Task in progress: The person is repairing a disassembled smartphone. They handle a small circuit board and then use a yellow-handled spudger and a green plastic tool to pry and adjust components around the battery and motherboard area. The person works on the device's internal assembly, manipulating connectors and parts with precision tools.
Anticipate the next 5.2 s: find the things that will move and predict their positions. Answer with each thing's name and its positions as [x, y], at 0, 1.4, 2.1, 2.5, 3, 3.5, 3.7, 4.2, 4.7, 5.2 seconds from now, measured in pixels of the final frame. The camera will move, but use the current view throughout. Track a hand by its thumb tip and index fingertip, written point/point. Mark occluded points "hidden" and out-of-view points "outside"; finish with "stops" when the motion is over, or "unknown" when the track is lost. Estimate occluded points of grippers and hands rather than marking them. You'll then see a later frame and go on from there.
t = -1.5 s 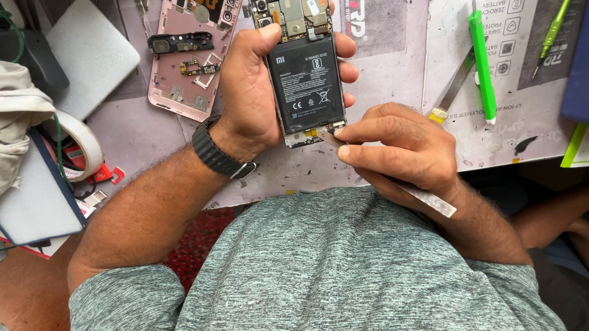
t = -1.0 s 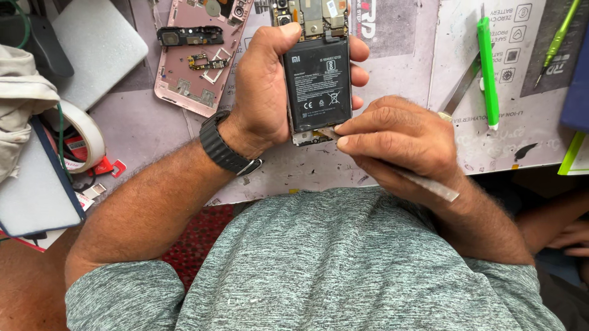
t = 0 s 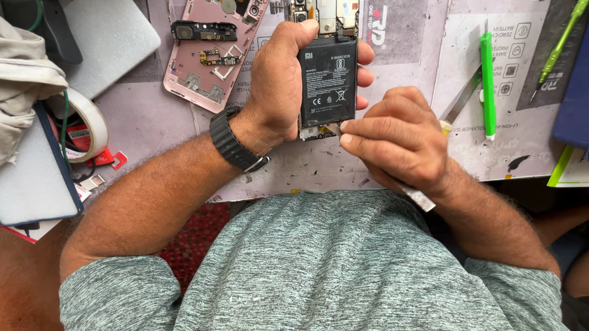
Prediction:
flat metal pry blade: [381, 167] [364, 172] [404, 168] [383, 161] [364, 170] [362, 171] [352, 175] [350, 170] [369, 172] [404, 158]
right hand: [345, 143]/[347, 139] [344, 162]/[345, 151] [347, 149]/[356, 148] [331, 140]/[339, 139] [332, 148]/[332, 145] [325, 145]/[329, 141] [327, 153]/[325, 145] [334, 161]/[328, 150] [335, 153]/[334, 149] [389, 181]/[405, 174]

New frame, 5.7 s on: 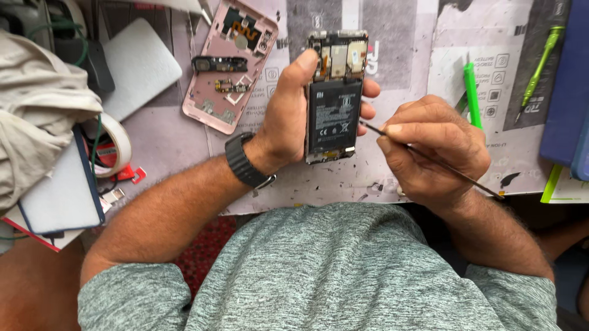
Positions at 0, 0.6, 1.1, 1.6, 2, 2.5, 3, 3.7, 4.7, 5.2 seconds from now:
opened smartphone with black battery: [336, 97] [335, 101] [337, 103] [337, 96] [334, 83] [332, 83] [337, 86] [332, 81] [334, 87] [331, 89]
flat metal pry blade: [431, 159] [461, 112] [465, 110] [453, 111] [421, 118] [412, 123] [409, 135] [419, 98] [382, 96] [382, 96]
left hand: [302, 52]/[364, 68] [300, 52]/[365, 64] [321, 66]/[367, 72] [316, 62]/[365, 64] [304, 55]/[358, 59] [301, 56]/[358, 65] [319, 66]/[367, 62] [324, 74]/[347, 53] [329, 76]/[351, 50] [324, 78]/[345, 48]
right hand: [380, 135]/[397, 128] [415, 92]/[434, 86] [421, 90]/[438, 84] [410, 93]/[425, 89] [383, 102]/[392, 95] [374, 100]/[389, 92] [374, 105]/[392, 102] [434, 91]/[437, 77] [497, 84]/[529, 55] [515, 78]/[543, 46]

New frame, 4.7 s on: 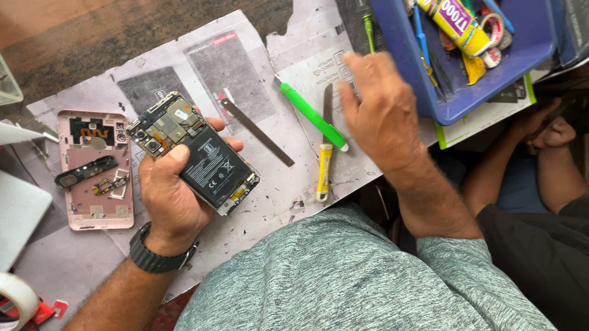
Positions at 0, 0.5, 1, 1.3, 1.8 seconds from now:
left hand: [180, 149]/[197, 114] [181, 149]/[195, 111] [177, 149]/[191, 111] [178, 151]/[193, 118] [160, 146]/[195, 110]
right hand: [339, 86]/[346, 56] [355, 72]/[359, 41] [414, 51]/[422, 34] [356, 76]/[361, 56] [258, 132]/[248, 118]

